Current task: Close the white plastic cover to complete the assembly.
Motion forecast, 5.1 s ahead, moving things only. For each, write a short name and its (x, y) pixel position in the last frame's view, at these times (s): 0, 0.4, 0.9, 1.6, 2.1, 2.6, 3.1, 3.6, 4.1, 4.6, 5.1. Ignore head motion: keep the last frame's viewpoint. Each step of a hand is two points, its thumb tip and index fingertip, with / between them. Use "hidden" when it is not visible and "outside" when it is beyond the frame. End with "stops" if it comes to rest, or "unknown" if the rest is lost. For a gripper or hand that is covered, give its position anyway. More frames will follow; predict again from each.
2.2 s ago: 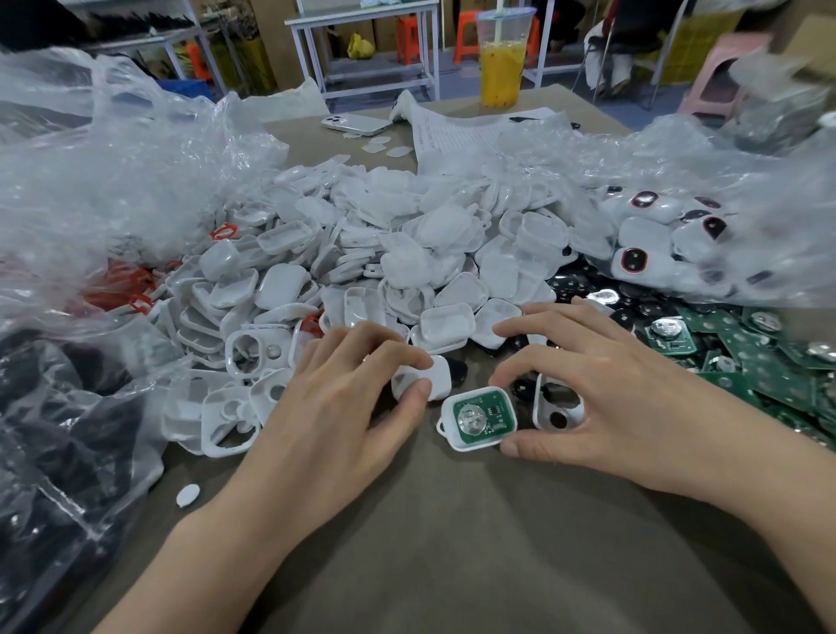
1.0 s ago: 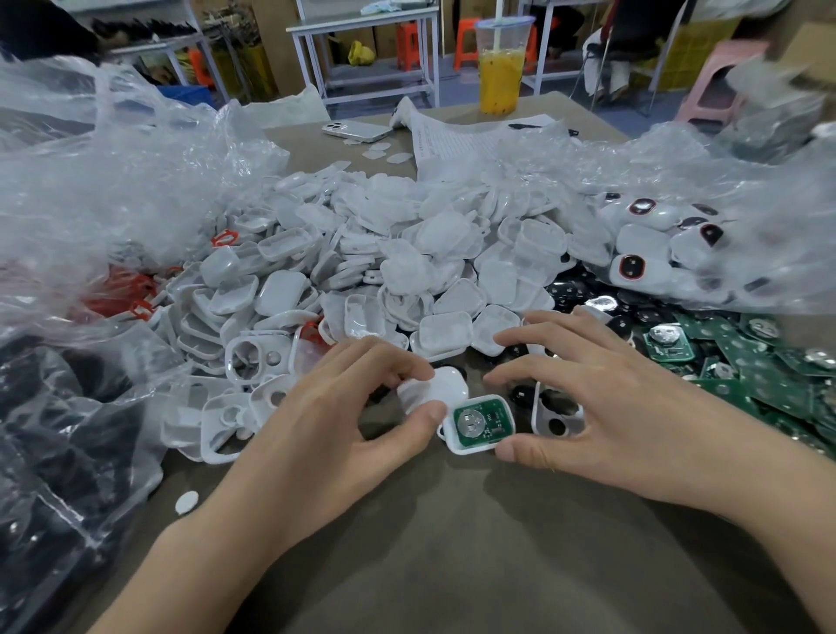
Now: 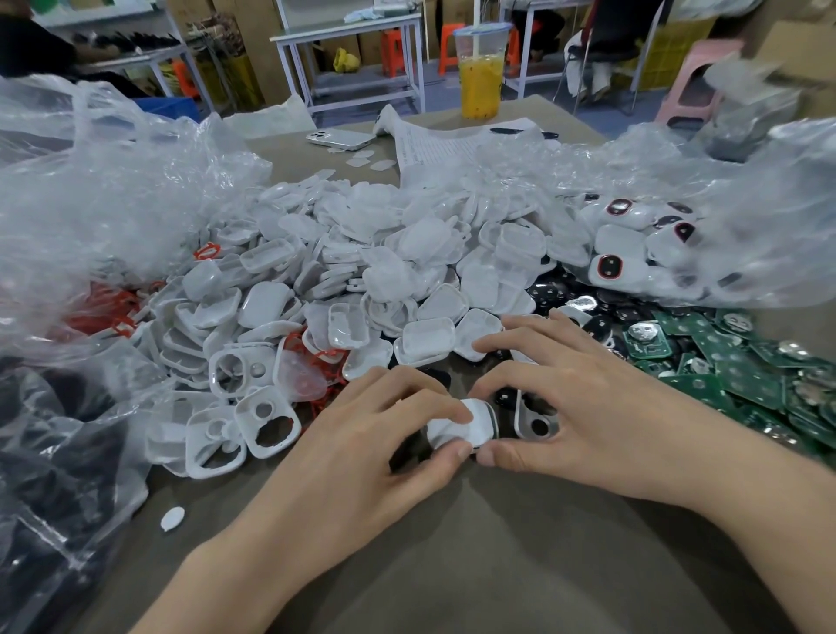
white plastic cover: (461, 424) (463, 424) (466, 423) (466, 425) (462, 426) (463, 423) (468, 425) (445, 383) (449, 391) (443, 369) (436, 376)
white housing with green circuit board: (487, 427) (488, 427) (471, 430) (470, 431) (464, 431) (464, 427) (470, 431) (445, 380) (449, 387) (443, 363) (436, 372)
left hand: (464, 443)/(466, 420) (464, 444)/(469, 422) (469, 442)/(474, 428) (476, 442)/(476, 439) (477, 442)/(475, 443) (471, 437)/(463, 439) (478, 454)/(468, 438) (453, 409)/(448, 392) (458, 414)/(452, 395) (405, 355)/(423, 337) (412, 353)/(422, 370)
right hand: (476, 454)/(461, 402) (476, 459)/(462, 406) (476, 461)/(459, 409) (476, 465)/(463, 417) (469, 436)/(457, 418) (472, 432)/(461, 420) (475, 442)/(458, 404) (469, 373)/(452, 354) (475, 374)/(463, 367) (474, 352)/(462, 339) (466, 359)/(455, 348)

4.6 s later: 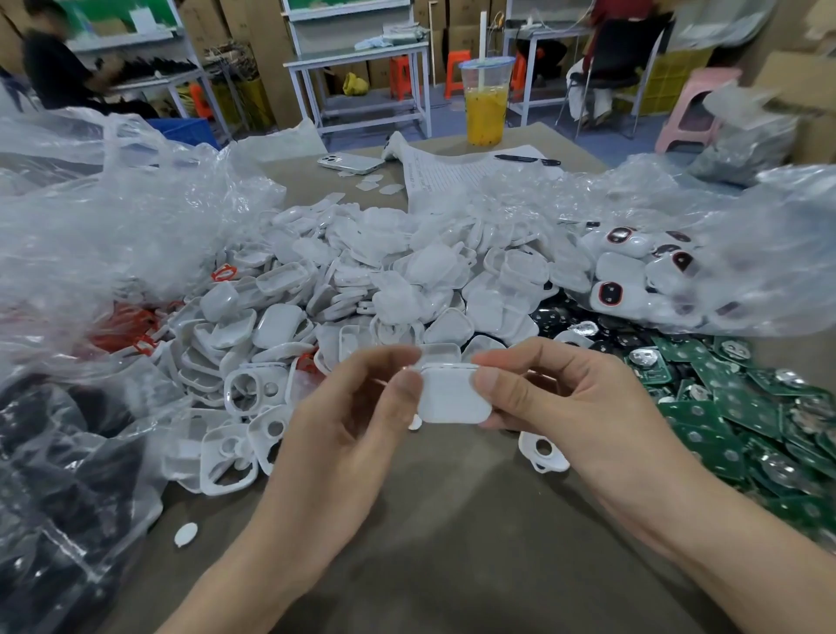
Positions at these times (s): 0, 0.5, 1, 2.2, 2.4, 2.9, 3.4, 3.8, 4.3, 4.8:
white plastic cover: (451, 395) (444, 400) (444, 395) (444, 379) (444, 382) (452, 393) hidden hidden hidden hidden
left hand: (416, 380)/(432, 363) (422, 378)/(430, 394) (421, 371)/(435, 384) (430, 397)/(438, 361) (425, 387)/(439, 354) (427, 393)/(438, 358) (419, 373)/(436, 406) (419, 359)/(443, 388) (432, 383)/(459, 381) (439, 384)/(452, 393)
right hand: (480, 379)/(469, 366) (473, 386)/(462, 374) (472, 378)/(460, 372) (472, 398)/(466, 374) (471, 405)/(461, 380) (474, 410)/(462, 389) (478, 373)/(445, 364) (482, 361)/(449, 346) (483, 360)/(465, 392) (455, 383)/(430, 380)

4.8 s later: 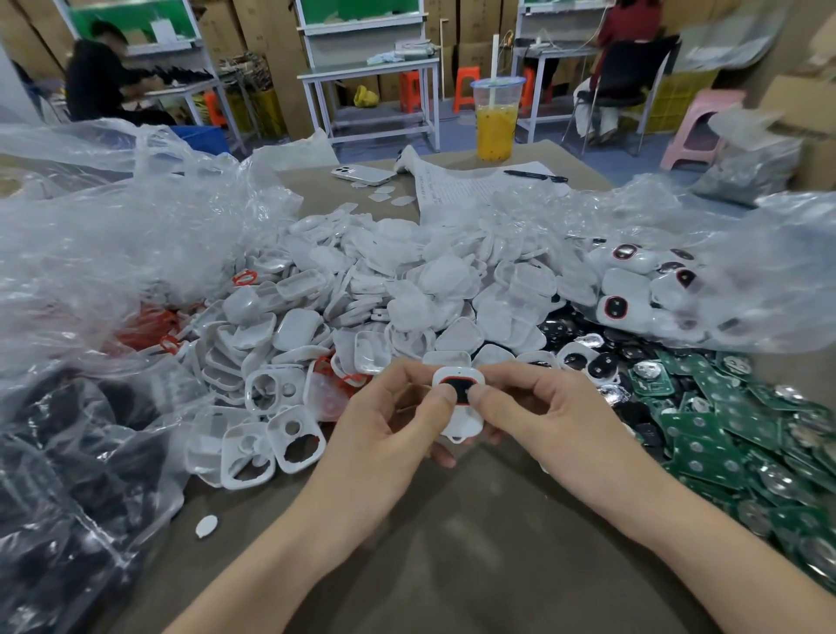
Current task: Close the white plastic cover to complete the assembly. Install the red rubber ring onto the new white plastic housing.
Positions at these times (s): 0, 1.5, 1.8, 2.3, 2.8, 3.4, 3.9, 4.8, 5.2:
white housing with green circuit board: (458, 401) (553, 297) (654, 259) stops
empty white plastic housing: hidden hidden hidden hidden hidden hidden (432, 367) (432, 364) (422, 325)
left hand: (452, 388)/(465, 397) (558, 291)/(554, 285) (571, 264)/(609, 248) (415, 373)/(384, 333) (379, 377)/(349, 340) (348, 340)/(341, 328) (360, 334)/(336, 308) (388, 333)/(384, 306) (428, 347)/(438, 316)
right hand: (468, 388)/(445, 384) (635, 285)/(615, 269) (606, 310)/(585, 295) (451, 413)/(444, 352) (414, 373)/(418, 331) (432, 363)/(428, 328) (424, 365)/(420, 355) (412, 367)/(410, 346) (429, 317)/(423, 314)

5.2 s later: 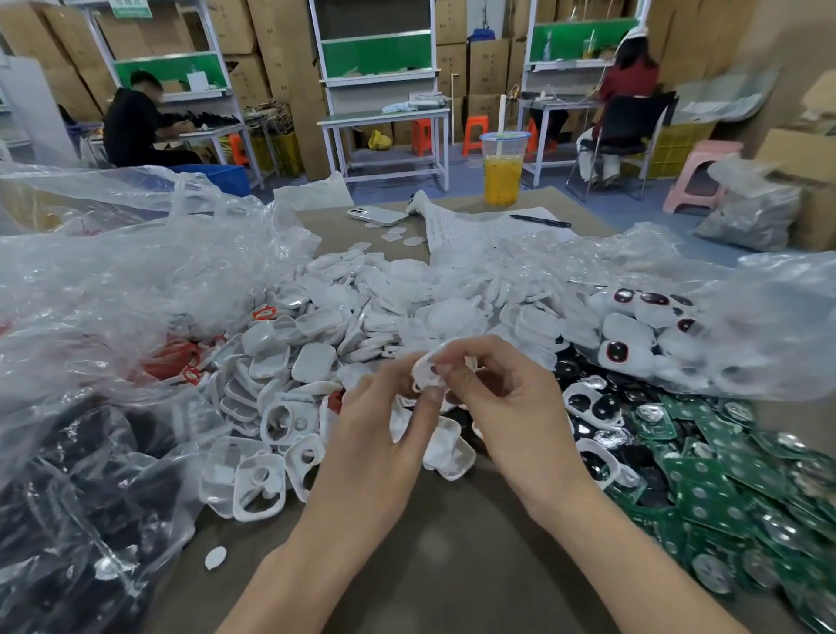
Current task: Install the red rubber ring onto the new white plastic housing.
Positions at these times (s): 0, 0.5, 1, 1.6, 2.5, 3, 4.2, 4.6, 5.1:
empty white plastic housing: (434, 367) (528, 320) (586, 308) (490, 345) hidden hidden hidden hidden (473, 365)
red rubber ring: hidden hidden hidden hidden (436, 354) (439, 352) (436, 364) (441, 359) (406, 372)
white plastic housing shell with holes: (594, 463) (594, 463) (580, 487) (551, 498) stops
left hand: (438, 389)/(449, 360) (563, 497)/(555, 448) (571, 512)/(561, 510) (389, 468)/(373, 472) (412, 345)/(438, 361) (429, 354)/(434, 354) (425, 360)/(432, 360) (433, 359)/(441, 361) (396, 362)/(415, 357)
right hand: (440, 359)/(434, 357) (523, 313)/(537, 286) (582, 301)/(599, 272) (491, 336)/(485, 308) (460, 351)/(444, 344) (450, 362)/(443, 353) (449, 371)/(437, 370) (447, 370)/(442, 371) (468, 359)/(483, 324)

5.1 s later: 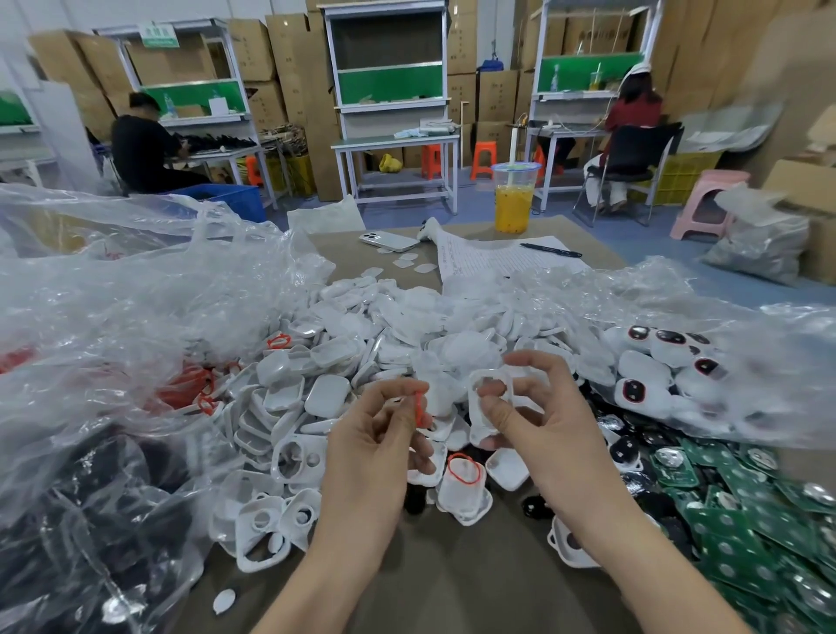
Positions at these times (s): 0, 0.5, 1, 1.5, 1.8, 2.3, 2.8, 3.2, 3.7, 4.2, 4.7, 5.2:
empty white plastic housing: (489, 404) (468, 410) (456, 418) (481, 405) (460, 421) stops
red rubber ring: (421, 409) (453, 413) (451, 410) (437, 400) (450, 406) (453, 411) (450, 414) (452, 415) (453, 414) (448, 413) stops
left hand: (410, 398)/(430, 394) (445, 406)/(447, 400) (446, 406)/(444, 406) (431, 395)/(431, 397) (444, 400)/(444, 407) (445, 407)/(448, 405) (452, 409)/(455, 411) (447, 410)/(455, 410) (446, 411)/(452, 412) (445, 407)/(448, 411) stops
right hand: (483, 396)/(499, 363) (471, 410)/(470, 382) (460, 414)/(455, 388) (486, 401)/(479, 367) (457, 418)/(429, 411) (471, 401)/(442, 389) (467, 404)/(442, 387) (469, 406)/(448, 381) (462, 408)/(447, 377) (461, 412)/(451, 381) (454, 417)/(446, 390) (456, 421)/(446, 394)

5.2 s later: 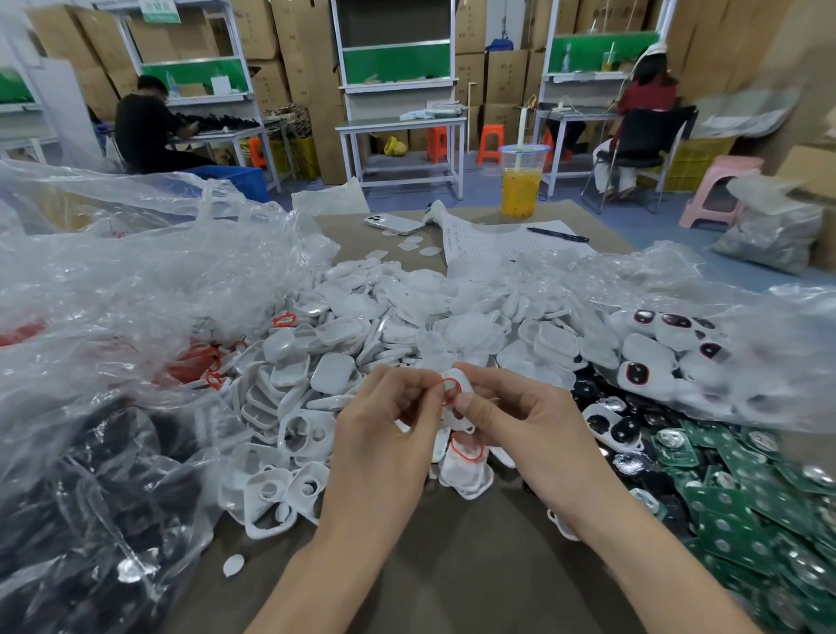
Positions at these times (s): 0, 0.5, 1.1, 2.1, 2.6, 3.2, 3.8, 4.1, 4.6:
red rubber ring: (449, 390) (452, 392) (462, 375) (459, 384) stops
left hand: (443, 386)/(448, 389) (443, 390)/(445, 381) (443, 375)/(455, 362) (448, 381)/(453, 370) (454, 387)/(455, 373) (456, 383)/(455, 373) (455, 382)/(462, 354) (455, 381)/(462, 357) (451, 377)/(456, 360)
right hand: (460, 398)/(450, 372) (459, 400)/(449, 376) (476, 379)/(457, 358) (471, 387)/(449, 363) (473, 387)/(450, 365) (471, 386)/(454, 359) (465, 390)/(454, 362) stops

